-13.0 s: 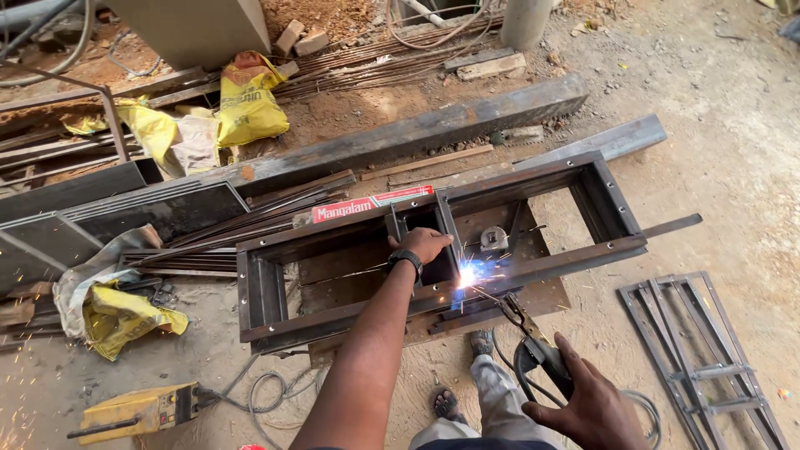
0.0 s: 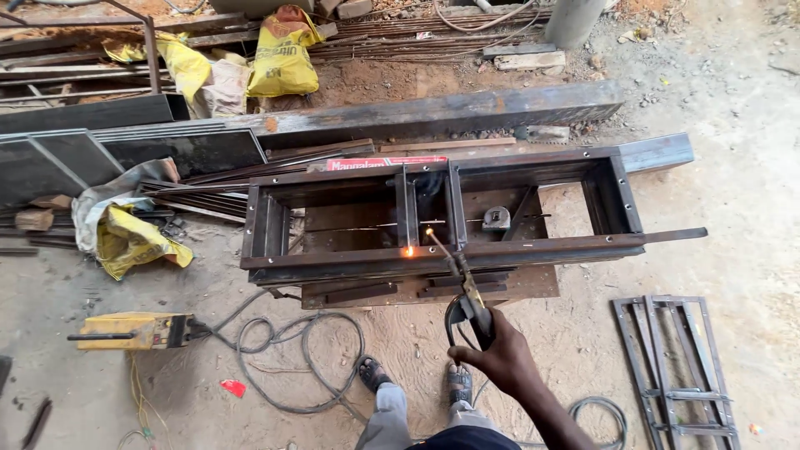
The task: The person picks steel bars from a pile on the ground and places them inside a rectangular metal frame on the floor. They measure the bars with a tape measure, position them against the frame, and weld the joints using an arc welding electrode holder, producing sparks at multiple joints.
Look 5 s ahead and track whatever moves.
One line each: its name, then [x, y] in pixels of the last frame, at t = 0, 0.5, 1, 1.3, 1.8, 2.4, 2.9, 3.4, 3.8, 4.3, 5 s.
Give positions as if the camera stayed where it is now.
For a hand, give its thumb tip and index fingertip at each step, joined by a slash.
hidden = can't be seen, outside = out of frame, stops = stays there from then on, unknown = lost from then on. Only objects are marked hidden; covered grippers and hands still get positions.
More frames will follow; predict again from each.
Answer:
welding electrode holder: [474, 304] [454, 303] [448, 297] [451, 298] [449, 303] [448, 309] [448, 311] [445, 309] [446, 311] [447, 308] [521, 240]
right hand: [453, 352]/[479, 314] [460, 344]/[474, 297] [451, 336]/[468, 294] [455, 338]/[471, 299] [451, 344]/[468, 304] [452, 349]/[467, 310] [451, 348]/[465, 308] [448, 347]/[463, 308] [449, 346]/[464, 307] [452, 346]/[468, 309] [515, 279]/[541, 248]

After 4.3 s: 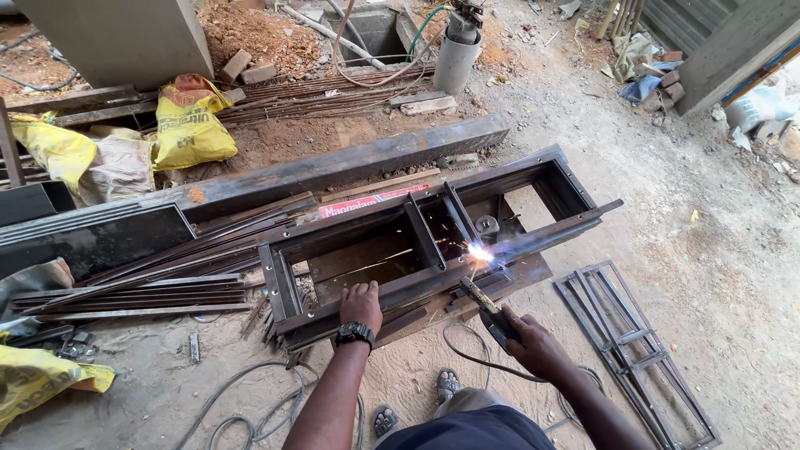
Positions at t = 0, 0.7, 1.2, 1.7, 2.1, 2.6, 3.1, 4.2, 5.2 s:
welding electrode holder: [490, 311] [532, 233] [501, 220] [495, 224] [494, 223] [493, 223] [490, 225] stops
left hand: [372, 297]/[375, 282] [374, 307]/[369, 289] [383, 303]/[354, 300] [387, 304]/[358, 300] stops
right hand: [509, 342]/[508, 305] [541, 264]/[550, 235] [491, 247]/[508, 224] [486, 250]/[504, 228] [485, 250]/[503, 229] [484, 249]/[503, 229] [481, 252]/[501, 230] [478, 256]/[500, 234] [476, 260]/[499, 236]

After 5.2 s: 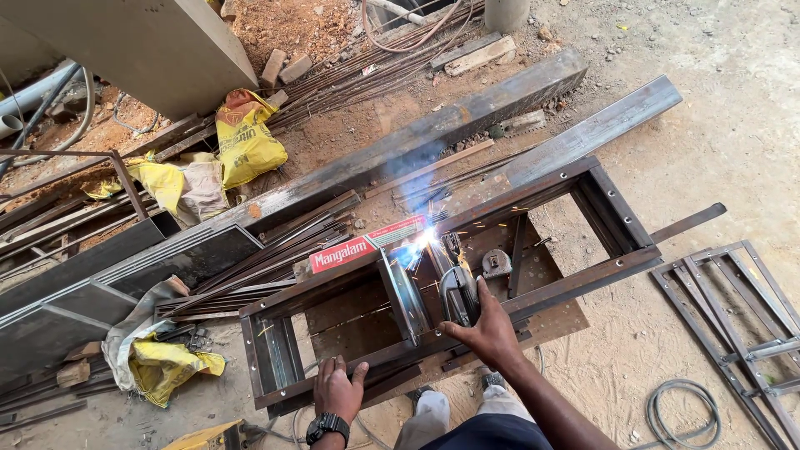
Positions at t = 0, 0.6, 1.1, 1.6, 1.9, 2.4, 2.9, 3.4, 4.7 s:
welding electrode holder: [461, 280] [461, 280] [461, 280] [461, 279] [462, 279] [461, 278] [462, 276] [458, 279] [409, 289]
right hand: [440, 330]/[485, 281] [440, 329]/[485, 278] [443, 330]/[484, 275] [445, 330]/[486, 272] [445, 330]/[486, 273] [446, 329]/[486, 270] [449, 329]/[486, 268] [450, 332]/[483, 263] [398, 342]/[437, 281]

